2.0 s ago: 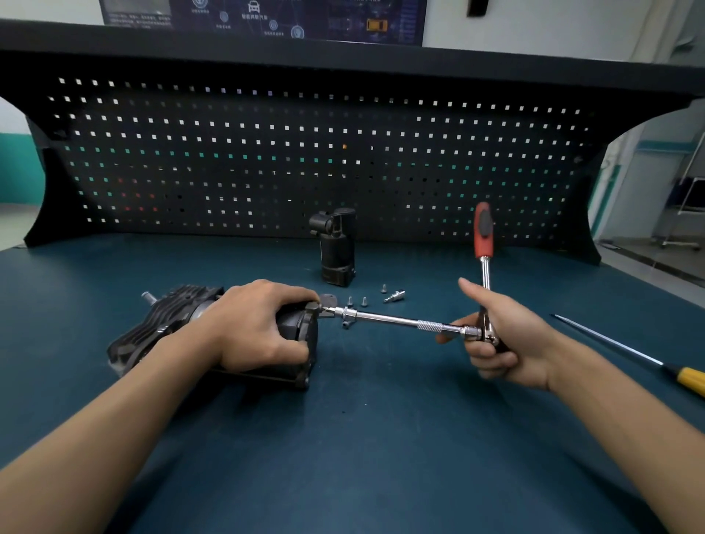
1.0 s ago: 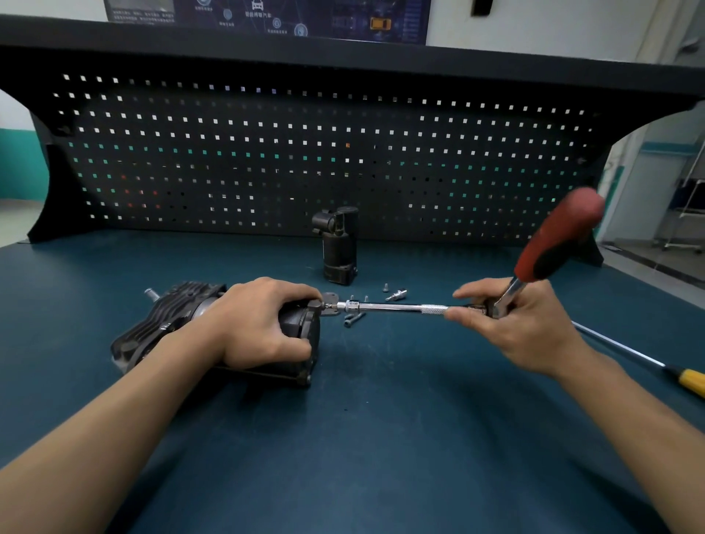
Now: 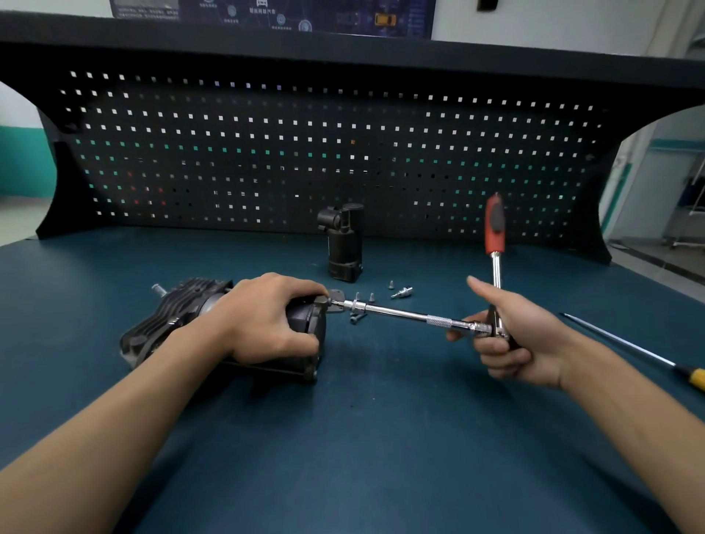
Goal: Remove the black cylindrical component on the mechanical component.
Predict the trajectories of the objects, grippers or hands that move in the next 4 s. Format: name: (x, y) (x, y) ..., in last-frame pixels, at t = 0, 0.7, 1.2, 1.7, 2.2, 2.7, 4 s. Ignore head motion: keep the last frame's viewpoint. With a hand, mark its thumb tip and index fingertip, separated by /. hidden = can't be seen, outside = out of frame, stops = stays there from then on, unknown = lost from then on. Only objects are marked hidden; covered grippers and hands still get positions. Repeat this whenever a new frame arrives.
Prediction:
red-handled ratchet wrench with extension bar: (495, 327) (501, 315) (504, 314) (494, 326) (495, 332) (495, 319) (498, 329)
left hand: (317, 340)/(334, 299) (315, 340)/(331, 303) (315, 341)/(331, 304) (314, 339)/(333, 305) (314, 340)/(333, 305) (313, 340)/(333, 306) (324, 321)/(334, 296)
right hand: (461, 279)/(447, 345) (446, 328)/(450, 321) (454, 318)/(453, 305) (461, 283)/(455, 334) (452, 302)/(452, 342) (448, 333)/(450, 319) (463, 278)/(443, 345)

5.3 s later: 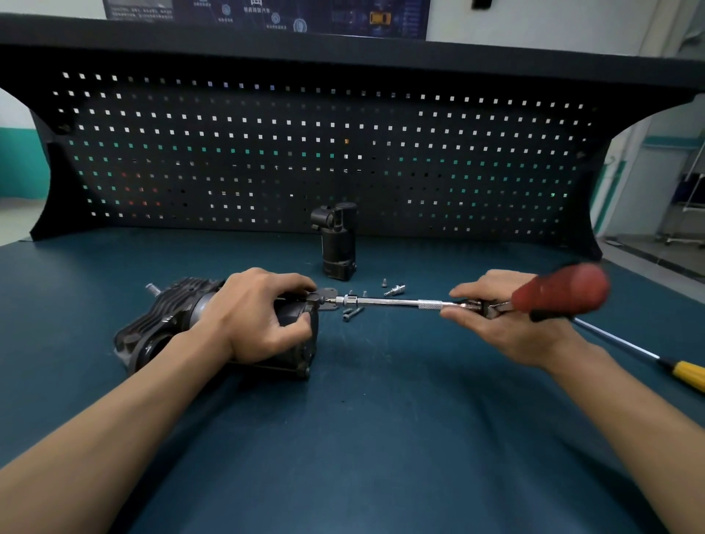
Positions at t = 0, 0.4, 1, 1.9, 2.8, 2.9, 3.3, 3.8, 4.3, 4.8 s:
red-handled ratchet wrench with extension bar: (490, 308) (476, 325) (481, 327) (479, 314) (480, 323) (480, 322) (478, 332) (483, 307) (481, 314) (477, 329)
left hand: (309, 312)/(319, 290) (309, 309)/(318, 291) (308, 309)/(319, 294) (311, 305)/(315, 278) (303, 306)/(306, 289) (302, 306)/(305, 289) (303, 304)/(308, 289) (304, 302)/(308, 285) (304, 298)/(301, 291) (304, 299)/(302, 289)
right hand: (440, 309)/(451, 312) (446, 283)/(449, 330) (441, 306)/(436, 338) (436, 315)/(432, 299) (445, 297)/(430, 340) (445, 299)/(429, 335) (432, 314)/(447, 329) (438, 304)/(436, 300) (437, 303)/(434, 308) (443, 289)/(429, 341)

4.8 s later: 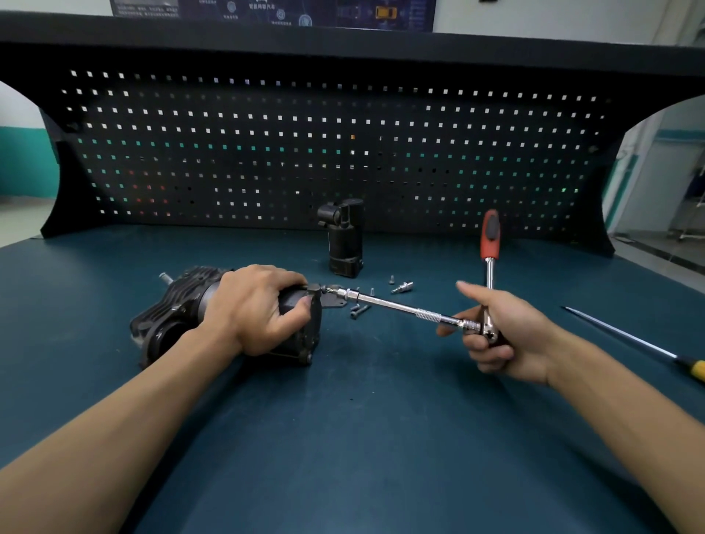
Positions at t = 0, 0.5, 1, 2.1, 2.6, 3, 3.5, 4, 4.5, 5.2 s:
red-handled ratchet wrench with extension bar: (487, 327) (485, 320) (488, 314) (486, 330) (485, 331) (487, 309) (488, 306) (487, 331) (489, 317) (490, 310)
right hand: (452, 286)/(437, 339) (447, 300)/(435, 329) (438, 316)/(444, 320) (451, 284)/(437, 347) (441, 297)/(439, 336) (439, 311)/(445, 311) (436, 307)/(444, 313) (451, 281)/(438, 347) (451, 291)/(440, 332) (451, 312)/(432, 295)

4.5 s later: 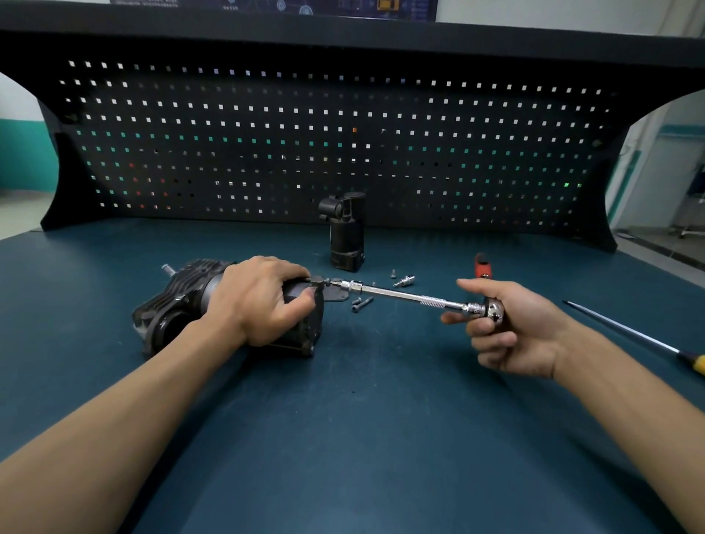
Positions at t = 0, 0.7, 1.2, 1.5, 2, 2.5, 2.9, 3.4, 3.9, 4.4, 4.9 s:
right hand: (454, 284)/(443, 325) (454, 305)/(435, 288) (446, 291)/(442, 310) (457, 270)/(439, 316) (454, 287)/(444, 316) (448, 313)/(439, 298) (446, 306)/(443, 293) (457, 266)/(441, 330) (459, 279)/(444, 314) (449, 317)/(439, 299) (444, 315)/(441, 306)

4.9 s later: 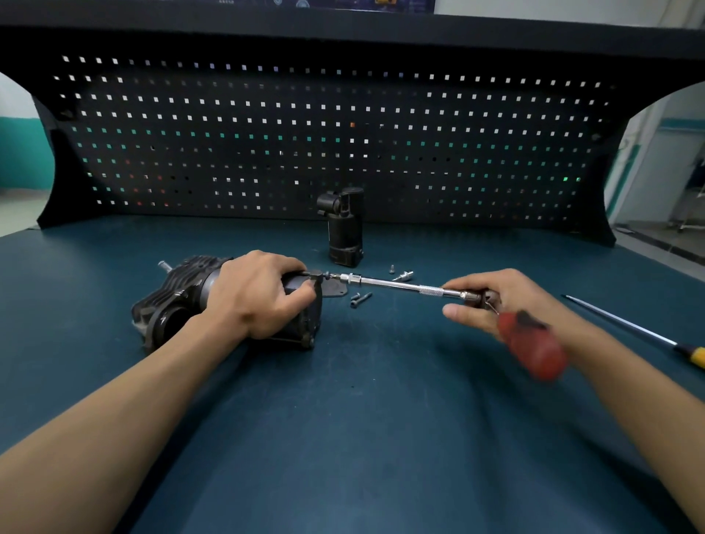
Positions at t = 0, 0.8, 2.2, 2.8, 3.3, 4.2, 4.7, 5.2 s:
red-handled ratchet wrench with extension bar: (490, 299) (490, 309) (488, 311) (486, 305) (492, 295) (489, 311) (486, 318) (491, 297)
right hand: (443, 311)/(440, 302) (459, 268)/(437, 319) (457, 259)/(445, 307) (450, 279)/(453, 301) (444, 306)/(440, 290) (459, 262)/(440, 321) (446, 297)/(459, 320) (445, 306)/(437, 275)

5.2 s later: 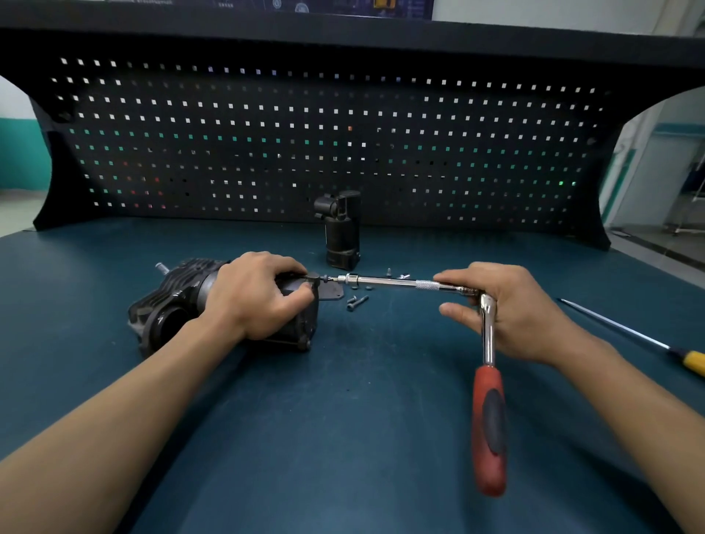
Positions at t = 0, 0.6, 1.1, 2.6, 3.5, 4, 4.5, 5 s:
right hand: (441, 309)/(433, 278) (436, 295)/(439, 297) (453, 264)/(434, 320) (437, 289)/(446, 310) (446, 287)/(449, 309) (444, 314)/(433, 289) (441, 325)/(440, 297) (455, 262)/(436, 323)

